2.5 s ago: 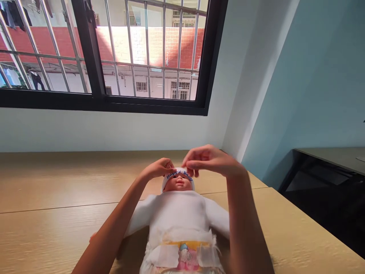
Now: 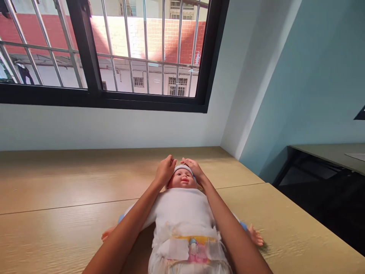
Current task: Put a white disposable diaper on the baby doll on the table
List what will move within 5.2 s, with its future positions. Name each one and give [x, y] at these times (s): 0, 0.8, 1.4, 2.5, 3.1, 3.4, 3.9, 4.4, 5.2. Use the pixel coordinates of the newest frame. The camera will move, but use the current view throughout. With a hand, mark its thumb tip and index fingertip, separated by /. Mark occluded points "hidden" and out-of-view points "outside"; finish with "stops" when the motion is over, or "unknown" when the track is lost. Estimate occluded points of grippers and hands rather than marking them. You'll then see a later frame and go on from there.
left hand: [177, 159]/[174, 164] [176, 170]/[179, 171] [174, 163]/[175, 166] [176, 167]/[177, 168] [179, 167]/[177, 168] [178, 167]/[176, 168] [178, 167]/[177, 167] [177, 166]/[179, 168] [179, 166]/[181, 168]
right hand: [183, 158]/[182, 164] [190, 171]/[189, 170] stops

